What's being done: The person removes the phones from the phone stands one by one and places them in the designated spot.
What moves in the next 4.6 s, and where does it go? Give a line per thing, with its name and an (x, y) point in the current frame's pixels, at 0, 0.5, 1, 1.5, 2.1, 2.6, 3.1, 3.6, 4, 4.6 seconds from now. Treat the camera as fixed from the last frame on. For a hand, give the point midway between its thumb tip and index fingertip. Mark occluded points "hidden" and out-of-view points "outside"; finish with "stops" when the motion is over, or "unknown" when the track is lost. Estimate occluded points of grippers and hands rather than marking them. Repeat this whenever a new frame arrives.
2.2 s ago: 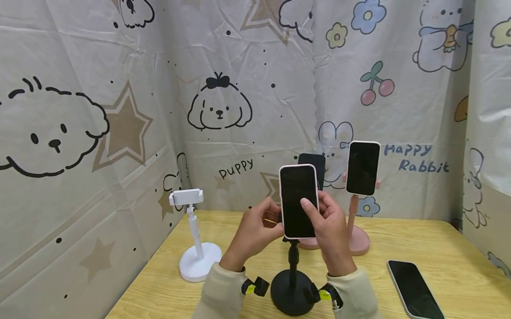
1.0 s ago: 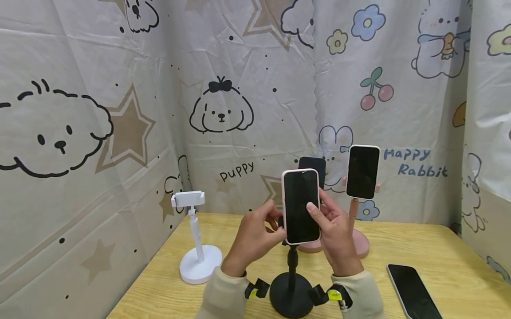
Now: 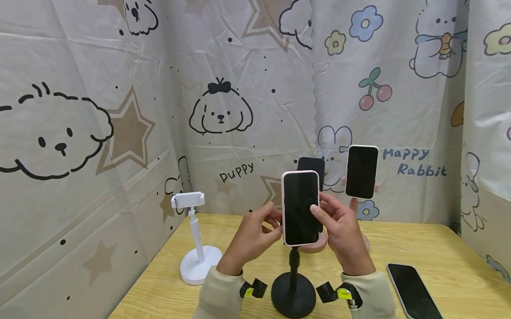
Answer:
phone in pale pink case: (301, 208) (300, 209) (302, 209) (301, 211) (302, 219) (296, 216) (292, 213) (299, 210) (315, 205) (352, 201)
left hand: (277, 221) (278, 219) (279, 220) (279, 220) (279, 220) (281, 220) (281, 214) (281, 219) (287, 218) (288, 218)
right hand: (306, 197) (304, 197) (303, 197) (302, 198) (302, 204) (301, 203) (298, 202) (305, 199) (323, 195) (356, 192)

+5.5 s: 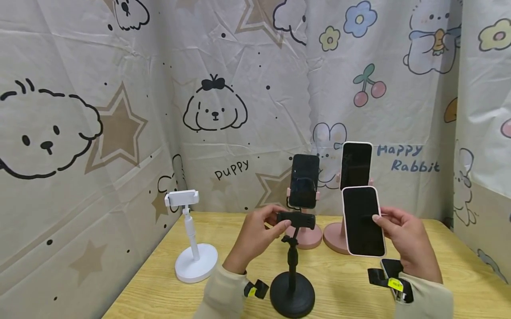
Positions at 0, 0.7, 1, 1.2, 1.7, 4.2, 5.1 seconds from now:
phone in pale pink case: (363, 222) (364, 240) (365, 250) (364, 254) (363, 265) (366, 279) (356, 279)
right hand: (364, 210) (364, 228) (363, 237) (363, 241) (361, 250) (370, 263) (351, 236)

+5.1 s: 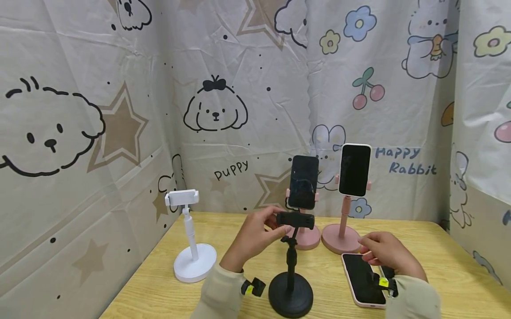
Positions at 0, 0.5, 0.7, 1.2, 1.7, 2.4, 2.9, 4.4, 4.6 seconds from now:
black phone stand: (291, 261) (291, 261) (291, 261) (291, 261) (292, 262) (286, 257) (275, 250) (246, 238) (243, 237)
left hand: (282, 219) (285, 229) (286, 230) (290, 234) (290, 239) (283, 234) (271, 227) (242, 217) (240, 217)
right hand: (350, 237) (328, 233) (319, 235) (303, 242) (297, 245) (299, 244) (300, 244) (304, 244) (304, 243)

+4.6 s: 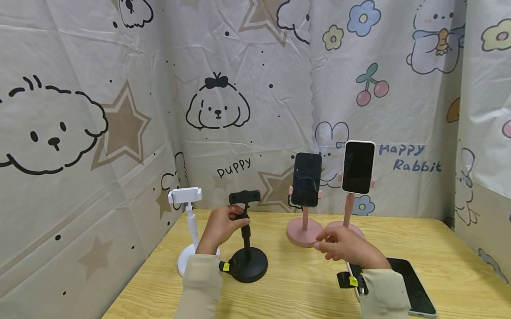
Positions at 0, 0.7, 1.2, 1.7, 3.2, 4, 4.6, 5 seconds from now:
black phone stand: (246, 235) (238, 234) stops
left hand: (243, 215) (234, 215) (231, 215) (230, 212) (232, 191) (267, 202) (278, 196) (275, 188)
right hand: (307, 241) (308, 241) (307, 241) (307, 242) (308, 239) (313, 222) (319, 207) (316, 203)

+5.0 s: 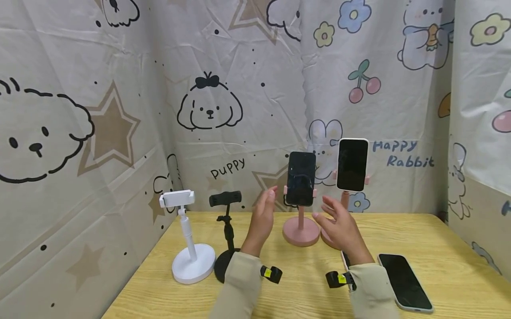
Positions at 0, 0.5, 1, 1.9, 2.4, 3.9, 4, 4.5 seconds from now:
black phone: (301, 179) (301, 179) (301, 179) (300, 179) (300, 180) (297, 195) (297, 196) (296, 199)
pink phone stand: (301, 220) (301, 220) (301, 220) (300, 220) (300, 222) (297, 239) (297, 240) (296, 245)
left hand: (269, 188) (273, 189) (275, 190) (274, 189) (273, 189) (276, 201) (276, 201) (276, 206)

